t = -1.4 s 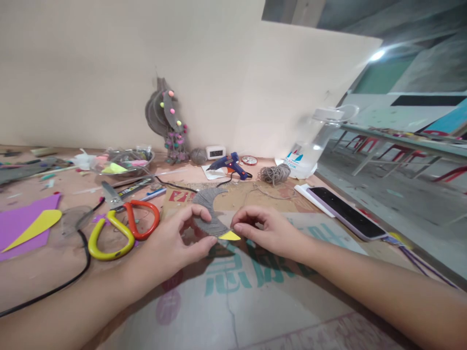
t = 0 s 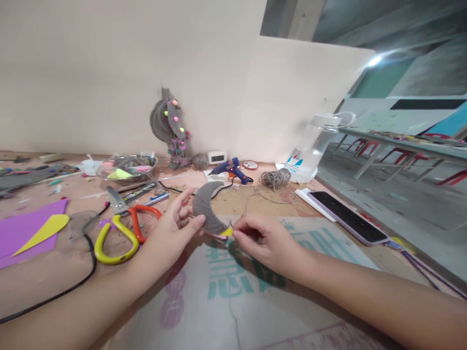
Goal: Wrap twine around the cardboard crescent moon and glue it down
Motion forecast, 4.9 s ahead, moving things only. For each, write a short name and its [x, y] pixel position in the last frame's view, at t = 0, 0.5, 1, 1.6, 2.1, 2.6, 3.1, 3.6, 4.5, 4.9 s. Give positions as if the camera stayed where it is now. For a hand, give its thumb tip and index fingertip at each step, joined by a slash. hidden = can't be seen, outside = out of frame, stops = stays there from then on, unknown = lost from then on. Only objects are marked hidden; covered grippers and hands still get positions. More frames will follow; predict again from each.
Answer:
twine-wrapped yellow crescent moon: [204, 207] [205, 212] [207, 215] [201, 209] [194, 215] [193, 207] [193, 201] stops
gray twine strand: [232, 227] [235, 229] [230, 231] [232, 230] [224, 247] [227, 234] [230, 231] [241, 223] [274, 221] [287, 207]
left hand: [209, 215]/[200, 190] [209, 213]/[204, 203] [210, 216]/[206, 204] [208, 215]/[204, 205] [209, 220]/[210, 220] [210, 216]/[210, 226] [203, 207]/[196, 227] [207, 208]/[196, 227] stops
right hand: [236, 234]/[234, 239] [235, 227]/[226, 206] [231, 229]/[231, 234] [234, 234]/[234, 239] [229, 262]/[229, 259] [230, 234]/[225, 238] [237, 228]/[233, 224] [250, 211]/[245, 212] [277, 202]/[275, 206] [301, 182]/[299, 191]

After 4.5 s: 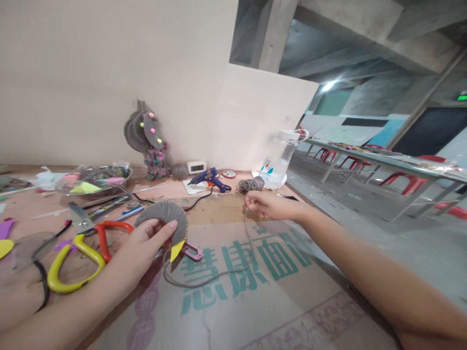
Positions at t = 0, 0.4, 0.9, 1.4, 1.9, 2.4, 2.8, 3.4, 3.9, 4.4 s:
blue hot glue gun: [209, 177] [209, 177] [206, 176] [213, 172] [233, 197] [224, 236] [222, 241] stops
gray twine strand: [247, 226] [252, 212] [189, 286] stops
left hand: [184, 221]/[170, 238] [183, 219]/[171, 237] [179, 220]/[170, 236] [180, 220]/[178, 228] [178, 219]/[171, 234] [174, 219]/[165, 243] [173, 221]/[172, 237] [175, 221]/[170, 240] [174, 223]/[169, 243] [175, 221]/[172, 237]
right hand: [250, 207]/[249, 211] [265, 189]/[264, 196] [216, 183]/[217, 175] [213, 182]/[216, 181] [225, 209]/[224, 212] [214, 249]/[222, 249] [211, 259]/[222, 253] [209, 258]/[220, 251] [209, 260]/[218, 254] [210, 256]/[220, 251]

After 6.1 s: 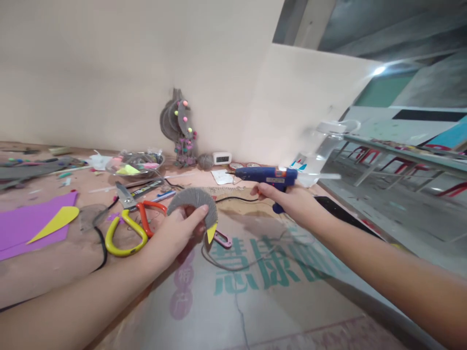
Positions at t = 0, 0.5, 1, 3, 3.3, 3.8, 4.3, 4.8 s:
blue hot glue gun: [270, 178] [239, 169] stops
gray twine strand: [239, 268] [239, 268] [239, 268] [220, 243] [233, 222] [232, 224] [226, 233] [226, 227]
left hand: [209, 207]/[203, 222] [210, 203]/[201, 224] [210, 205]/[202, 222] [215, 210]/[204, 227] [214, 210]/[204, 231] [212, 209]/[205, 222] [213, 211]/[206, 223] [219, 213]/[207, 235]
right hand: [259, 184]/[256, 190] [236, 174]/[242, 174] [251, 175]/[250, 169] [230, 245]/[217, 245] [240, 219]/[233, 218] [239, 216]/[240, 211] [226, 233]/[229, 224] [229, 226]/[228, 230]

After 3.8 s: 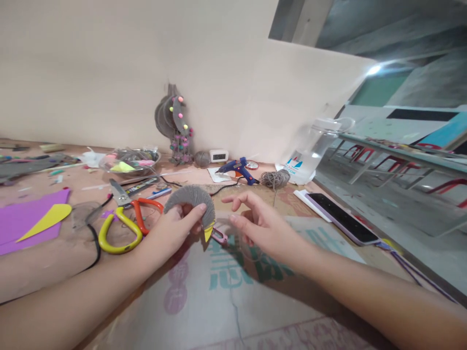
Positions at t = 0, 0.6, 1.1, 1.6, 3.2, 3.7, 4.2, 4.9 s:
gray twine strand: [228, 220] [221, 229] [222, 223] [222, 224] [232, 220] [233, 220] [222, 227] [223, 226]
left hand: [208, 206]/[201, 218] [209, 207]/[202, 220] [214, 209]/[202, 231] unknown
right hand: [234, 212]/[236, 208] [221, 229]/[225, 220] [224, 222]/[223, 226] [225, 223]/[221, 224] [235, 213]/[234, 214] [236, 212]/[234, 218] [224, 228]/[223, 221] [226, 220]/[224, 225]

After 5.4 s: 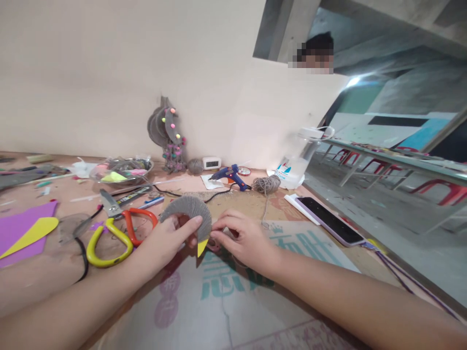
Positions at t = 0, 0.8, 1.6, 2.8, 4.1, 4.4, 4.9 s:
gray twine strand: [212, 233] [226, 224] [227, 229] [213, 233] [215, 227] [212, 234] [213, 231]
right hand: [214, 233]/[210, 234] [241, 209]/[234, 207] unknown

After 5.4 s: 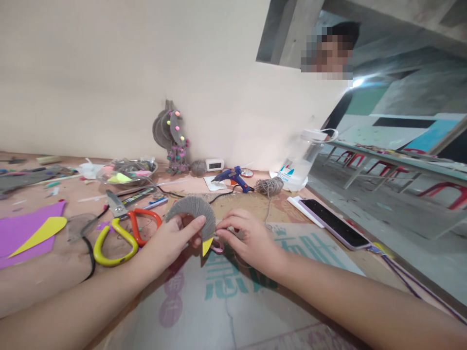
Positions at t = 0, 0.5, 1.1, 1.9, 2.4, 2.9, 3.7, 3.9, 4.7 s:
gray twine strand: [217, 232] [216, 236] [216, 236] [217, 230] [221, 219] [221, 223] [218, 225] [226, 221] [219, 226]
right hand: [218, 231]/[215, 233] [217, 236]/[217, 235] [216, 236]/[217, 236] [218, 229]/[219, 237] [223, 218]/[218, 220] [220, 221]/[221, 233] [220, 224]/[217, 222] [229, 213]/[228, 212] [220, 226]/[221, 232]

